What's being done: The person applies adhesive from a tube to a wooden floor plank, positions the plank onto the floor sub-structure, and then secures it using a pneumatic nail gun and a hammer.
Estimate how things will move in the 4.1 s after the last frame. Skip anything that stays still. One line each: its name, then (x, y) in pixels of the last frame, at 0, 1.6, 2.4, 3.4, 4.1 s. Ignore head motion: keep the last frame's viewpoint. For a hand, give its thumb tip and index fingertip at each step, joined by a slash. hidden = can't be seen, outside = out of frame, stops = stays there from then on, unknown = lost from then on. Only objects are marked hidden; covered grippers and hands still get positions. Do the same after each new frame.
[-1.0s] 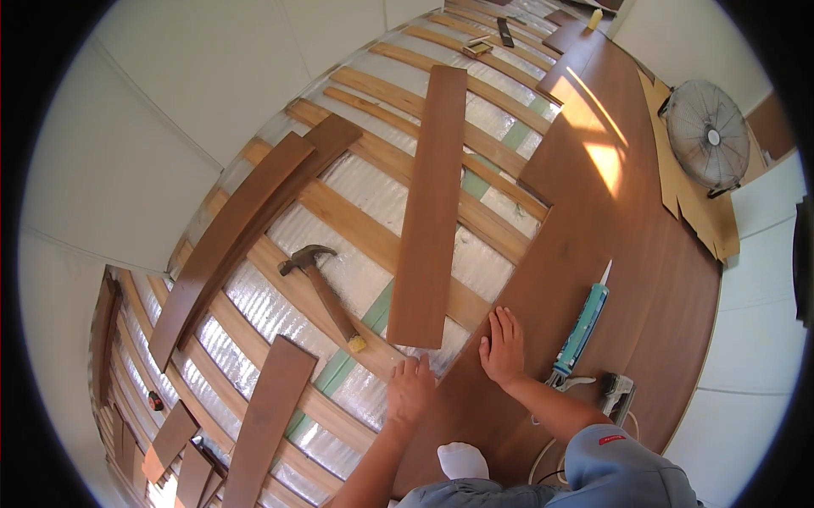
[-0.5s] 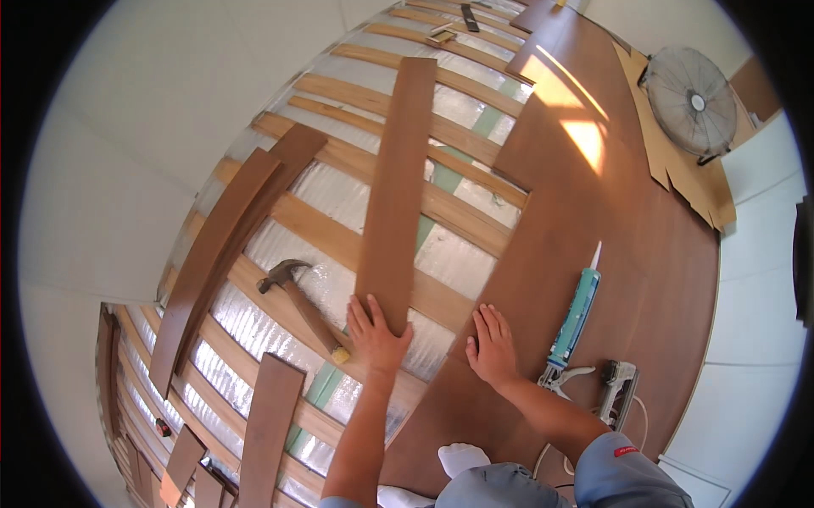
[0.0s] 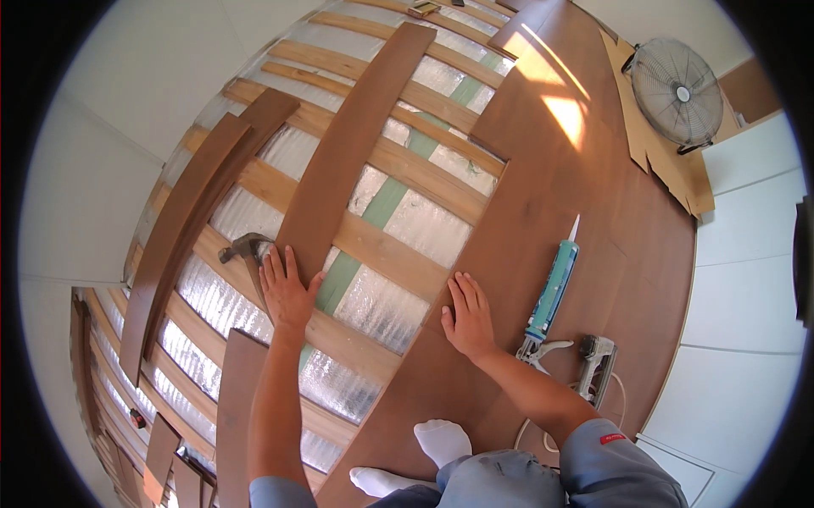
long brown wooden floor plank: (346, 150) (223, 450) stops
caulking gun with teal adhesive tube: (551, 295) hidden (277, 435) (291, 445) (309, 417)
left hand: (316, 274)/(286, 248) (368, 499)/(347, 504) (362, 506)/(342, 505) stops

